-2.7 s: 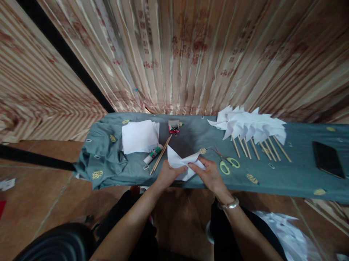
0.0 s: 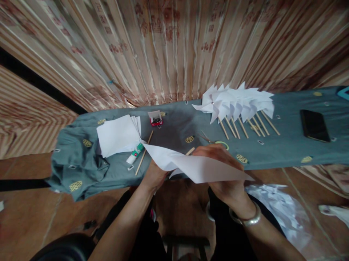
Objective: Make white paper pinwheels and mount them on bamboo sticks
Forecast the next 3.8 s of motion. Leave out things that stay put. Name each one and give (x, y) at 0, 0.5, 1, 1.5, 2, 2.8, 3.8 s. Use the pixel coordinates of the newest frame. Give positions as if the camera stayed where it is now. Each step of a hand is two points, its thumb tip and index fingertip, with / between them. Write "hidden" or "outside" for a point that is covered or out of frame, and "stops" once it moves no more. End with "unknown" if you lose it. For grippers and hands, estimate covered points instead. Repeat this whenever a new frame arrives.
white paper pinwheel: (188, 165) (188, 165) (188, 164) (188, 152) (184, 149) (180, 150) (175, 160)
bamboo stick: (184, 157) hidden hidden hidden (167, 174) (165, 175) (162, 186)
right hand: (198, 165)/(194, 158) (196, 164)/(193, 159) (198, 164)/(194, 159) (193, 156)/(193, 155) (186, 149)/(187, 147) (182, 151)/(183, 147) (175, 163)/(176, 160)

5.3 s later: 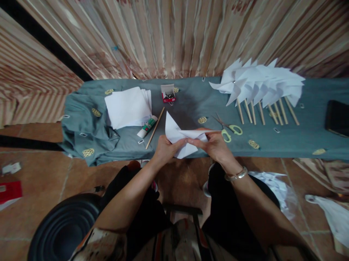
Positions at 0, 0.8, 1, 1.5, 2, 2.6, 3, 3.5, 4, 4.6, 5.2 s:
white paper pinwheel: (187, 138) (187, 138) (188, 137) (187, 137) (187, 141) (187, 157) (182, 151) (176, 147) stops
bamboo stick: hidden hidden hidden hidden hidden (174, 193) (175, 190) (169, 189) (173, 183) (175, 183) (177, 181)
left hand: (188, 140)/(185, 138) (189, 140)/(187, 140) (192, 142)/(189, 142) (191, 141)/(188, 142) (189, 145)/(189, 146) (187, 178)/(188, 174) (187, 173)/(187, 167) (177, 167)/(180, 164) (179, 164)/(180, 162) stops
right hand: (186, 141)/(189, 140) (186, 139)/(190, 142) (187, 137)/(190, 140) (186, 137)/(189, 139) (187, 140)/(190, 142) (188, 160)/(191, 156) (180, 155)/(185, 150) (174, 150)/(185, 144) (176, 149)/(187, 139) (176, 149)/(188, 139) (175, 146)/(190, 139)

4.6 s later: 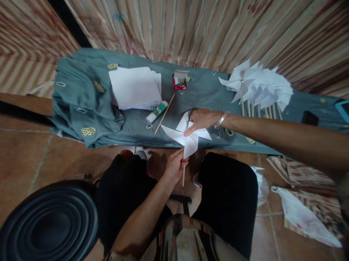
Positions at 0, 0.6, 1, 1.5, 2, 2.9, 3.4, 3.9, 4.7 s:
white paper pinwheel: (185, 134) (185, 134) (184, 134) (185, 134) (184, 134) (184, 133) (185, 133) (184, 131) (198, 107)
bamboo stick: (184, 168) (185, 167) (186, 167) (187, 167) (190, 170) (188, 169) (189, 170) (189, 168) (198, 149)
left hand: (191, 150)/(190, 150) (189, 149)/(189, 151) (190, 150)/(189, 151) (189, 150)/(189, 151) (193, 152)/(195, 156) (194, 150)/(195, 153) (195, 149)/(195, 152) (194, 149)/(195, 151) (207, 134)/(205, 133)
right hand: (184, 136)/(196, 129) (183, 134)/(197, 128) (183, 135)/(197, 129) (184, 134)/(196, 129) (183, 135)/(194, 128) (183, 134)/(196, 130) (183, 133)/(196, 129) (182, 133)/(195, 130) (236, 102)/(221, 112)

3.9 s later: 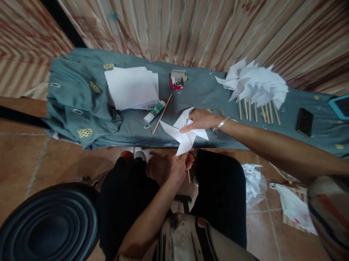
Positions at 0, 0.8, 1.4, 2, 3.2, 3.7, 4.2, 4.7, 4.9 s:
white paper pinwheel: (182, 131) (195, 107) (215, 70) (210, 66) (214, 84) (211, 78) (215, 80) (210, 87) (214, 86)
bamboo stick: (188, 167) (196, 149) (207, 116) (203, 115) (202, 120) (199, 115) (199, 119) stops
left hand: (192, 148)/(193, 151) (204, 133)/(203, 132) (220, 103)/(212, 104) (211, 110)/(205, 108) (206, 121)/(203, 118) (202, 118)/(200, 115) (202, 118)/(201, 116) (204, 119)/(202, 116) (205, 120)/(203, 117)
right hand: (180, 133)/(193, 129) (232, 101)/(218, 111) (203, 124)/(200, 126) (205, 117)/(201, 120) (236, 94)/(230, 92) (232, 100)/(225, 100) (222, 108)/(212, 111) (235, 95)/(230, 93) (227, 98)/(222, 94)

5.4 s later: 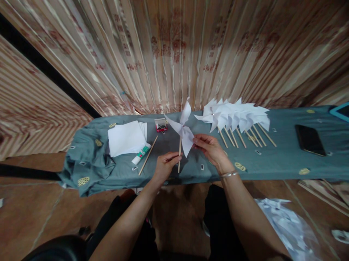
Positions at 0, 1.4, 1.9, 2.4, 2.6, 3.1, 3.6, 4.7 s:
white paper pinwheel: (184, 129) (182, 126) (180, 125) (185, 128) (184, 127) (176, 123) stops
bamboo stick: (180, 152) (181, 156) (180, 157) (182, 161) (182, 161) (178, 153) (179, 157) (179, 153)
right hand: (193, 140)/(192, 140) (195, 140)/(193, 139) (207, 142)/(203, 143) (213, 129)/(214, 126) (208, 132)/(209, 130) (192, 143)/(193, 144) (204, 139)/(203, 141) (188, 146)/(188, 148)

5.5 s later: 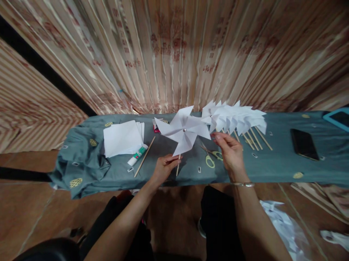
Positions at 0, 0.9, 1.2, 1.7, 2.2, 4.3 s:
white paper pinwheel: (184, 130) (176, 124) (172, 120) (187, 106) (203, 112) (160, 123)
bamboo stick: (179, 162) (176, 152) (176, 151) (196, 134) (211, 133) (168, 145)
left hand: (181, 161)/(183, 157) (178, 156)/(180, 154) (179, 153)/(180, 149) (185, 149)/(183, 144) (184, 148)/(183, 145) (86, 145)/(85, 140)
right hand: (215, 136)/(215, 134) (178, 161)/(179, 165) (178, 159)/(179, 161) (195, 143)/(197, 149) (209, 137)/(211, 144) (119, 208)/(118, 205)

